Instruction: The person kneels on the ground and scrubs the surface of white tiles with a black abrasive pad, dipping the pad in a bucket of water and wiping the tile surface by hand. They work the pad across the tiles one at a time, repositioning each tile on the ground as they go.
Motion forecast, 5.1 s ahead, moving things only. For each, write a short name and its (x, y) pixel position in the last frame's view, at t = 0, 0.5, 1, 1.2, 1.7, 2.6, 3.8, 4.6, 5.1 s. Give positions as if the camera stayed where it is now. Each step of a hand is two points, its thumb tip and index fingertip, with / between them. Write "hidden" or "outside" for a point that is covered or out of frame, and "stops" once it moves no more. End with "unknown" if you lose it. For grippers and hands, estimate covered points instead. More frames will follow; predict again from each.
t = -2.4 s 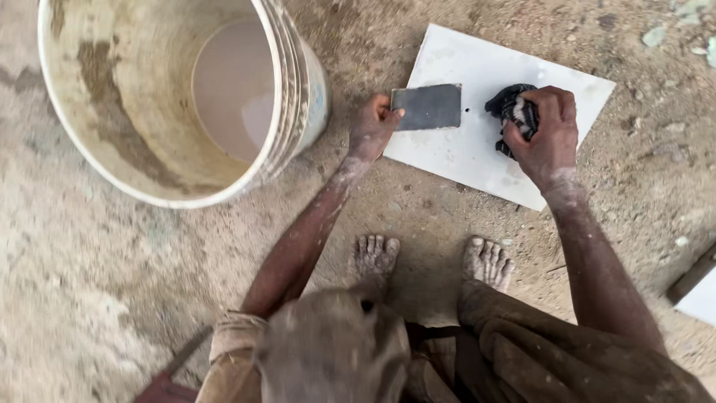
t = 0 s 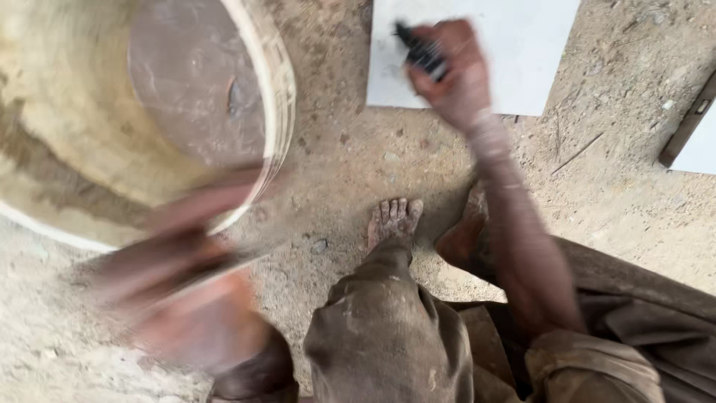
black abrasive pad: (207, 272) (357, 104) (369, 119) (363, 119) (346, 118) (370, 118) (483, 50) hidden hidden
black and white striped cloth: (423, 53) (510, 60) (406, 27) (372, 16) (469, 79) outside (378, 106) (451, 42) (447, 39)
left hand: (189, 269)/(190, 230) (327, 104)/(331, 101) (344, 116)/(341, 117) (334, 120)/(340, 109) (311, 123)/(321, 109) (346, 121)/(349, 96) (360, 82)/(368, 65) (446, 74)/(462, 27) (439, 74)/(471, 45)
right hand: (415, 60)/(418, 33) (492, 54)/(533, 16) outside/(412, 4) (377, 28)/(376, 3) (462, 89)/(474, 70) outside (519, 70)/(520, 60) (477, 51)/(519, 41) (480, 36)/(525, 28)

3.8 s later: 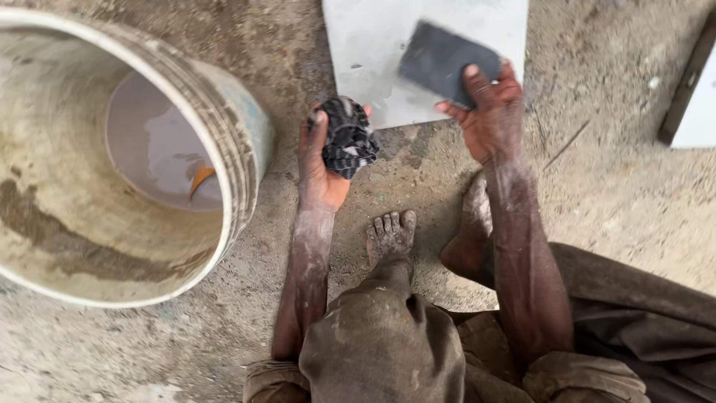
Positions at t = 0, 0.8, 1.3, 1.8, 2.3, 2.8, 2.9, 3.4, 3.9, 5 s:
black abrasive pad: (447, 64) hidden hidden (467, 57) (493, 111) (477, 53) (478, 57) (482, 75) (492, 113) hidden
black and white striped cloth: (347, 137) (414, 63) (409, 62) (413, 67) (415, 65) (415, 65) (409, 66) (412, 63) (406, 67) (414, 64)
left hand: (326, 118)/(334, 99) (420, 89)/(423, 46) (412, 91)/(435, 61) (427, 92)/(433, 62) (428, 78)/(434, 59) (426, 84)/(435, 60) (423, 86)/(430, 64) (425, 83)/(435, 59) (420, 83)/(428, 61) (427, 81)/(437, 58)
right hand: (480, 79)/(483, 68) (448, 62)/(489, 45) (446, 49)/(491, 34) (447, 79)/(486, 57) (466, 88)/(501, 74) (461, 48)/(490, 33) (450, 36)/(480, 21) (459, 76)/(494, 59) (463, 89)/(501, 72) (455, 102)/(497, 88)

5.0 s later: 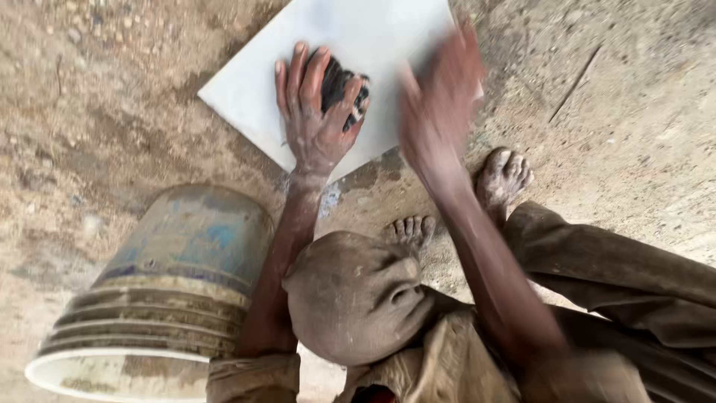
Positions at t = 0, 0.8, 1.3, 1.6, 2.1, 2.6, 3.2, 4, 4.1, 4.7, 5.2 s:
black abrasive pad: hidden hidden hidden hidden hidden (247, 77) outside (280, 55) (272, 62) (332, 14) outside
black and white striped cloth: (343, 91) (344, 86) (360, 70) (370, 113) (390, 118) (382, 120) (370, 122) (367, 122) stops
left hand: (368, 94)/(363, 77) (371, 92)/(360, 72) (380, 76)/(357, 56) (386, 121)/(380, 104) (401, 118)/(396, 95) (383, 117)/(375, 92) (381, 123)/(375, 113) (397, 119)/(386, 92) (395, 120)/(379, 95) (383, 136)/(369, 116) (385, 132)/(373, 113)
right hand: (413, 91)/(457, 53) (387, 33)/outside unknown

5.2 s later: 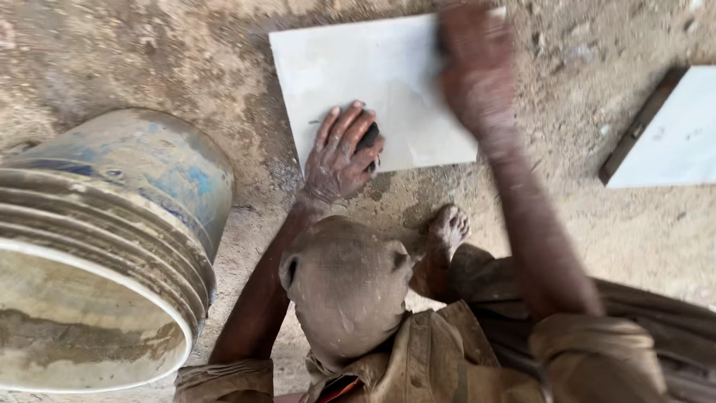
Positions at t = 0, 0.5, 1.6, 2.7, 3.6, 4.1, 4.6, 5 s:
black abrasive pad: (444, 39) (411, 43) (479, 41) (469, 40) (461, 45) (427, 39) (439, 48) (406, 38)
black and white striped cloth: (367, 140) (369, 136) (369, 144) (371, 145) (375, 141) (370, 140) (373, 139) (386, 136)
right hand: (464, 54)/(450, 7) (462, 60)/(450, 14) (492, 68)/(489, 20) (461, 63)/(454, 14) (454, 66)/(451, 16) (465, 65)/(457, 13) (445, 60)/(439, 8) (401, 52)/(405, 6)

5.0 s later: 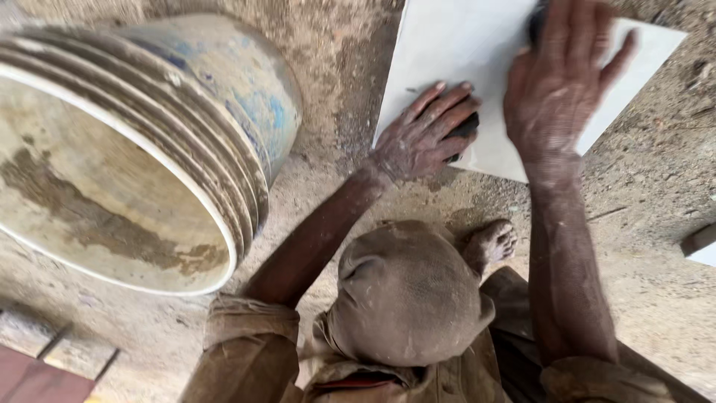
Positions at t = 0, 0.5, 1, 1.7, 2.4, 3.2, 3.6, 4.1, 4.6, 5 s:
black abrasive pad: (539, 25) (617, 52) (610, 57) (582, 97) (561, 127) (535, 86) (505, 69) (425, 27) outside hidden
black and white striped cloth: (463, 128) (452, 128) (448, 127) (444, 116) (386, 103) (215, 129) (225, 153) (470, 100) (511, 131) (536, 116)
left hand: (456, 140)/(474, 130) (456, 141)/(472, 127) (452, 146)/(463, 132) (452, 127)/(467, 119) (397, 115)/(386, 77) (252, 126)/(239, 110) (250, 142)/(253, 127) (483, 96)/(468, 74) (517, 132)/(524, 122) (534, 126)/(563, 107)
right hand: (526, 39)/outside (593, 70)/(624, 4) (594, 65)/(621, 14) (676, 82)/(706, 29) (603, 124)/(592, 119) (562, 100)/(566, 51) (516, 74)/(524, 20) (445, 66)/(415, 26) (415, 54)/outside (457, 66)/(423, 21)

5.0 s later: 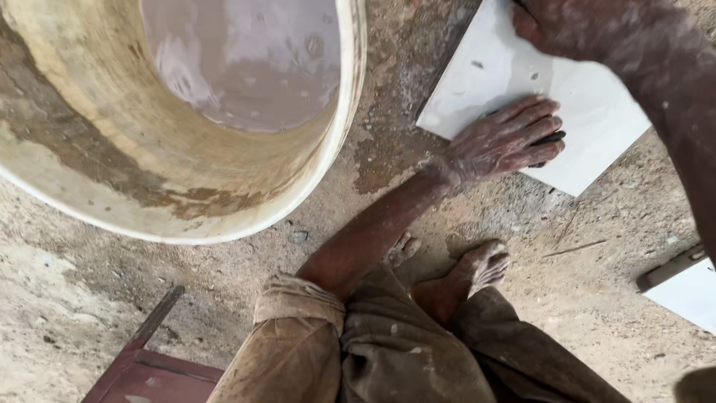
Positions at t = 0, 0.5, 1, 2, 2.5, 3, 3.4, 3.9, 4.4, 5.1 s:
black and white striped cloth: (547, 143) (547, 152) (546, 161) (539, 157) (542, 155) (544, 154) (557, 124) (550, 132) stops
left hand: (539, 154)/(578, 137) (551, 152)/(589, 133) (549, 144)/(585, 133) (541, 152)/(573, 137) (547, 155)/(574, 124) (556, 144)/(589, 116) (548, 149)/(582, 125) (545, 139)/(573, 126) (536, 145)/(567, 129) (533, 152)/(571, 128)
right hand: (497, 77)/(477, 26) (463, 141)/(437, 91) (470, 108)/(448, 71) (499, 59)/(443, 37) (471, 107)/(419, 92) (473, 107)/(424, 90) (458, 125)/(419, 112) (499, 68)/(473, 53) (511, 45)/(494, 40) (479, 94)/(448, 68)

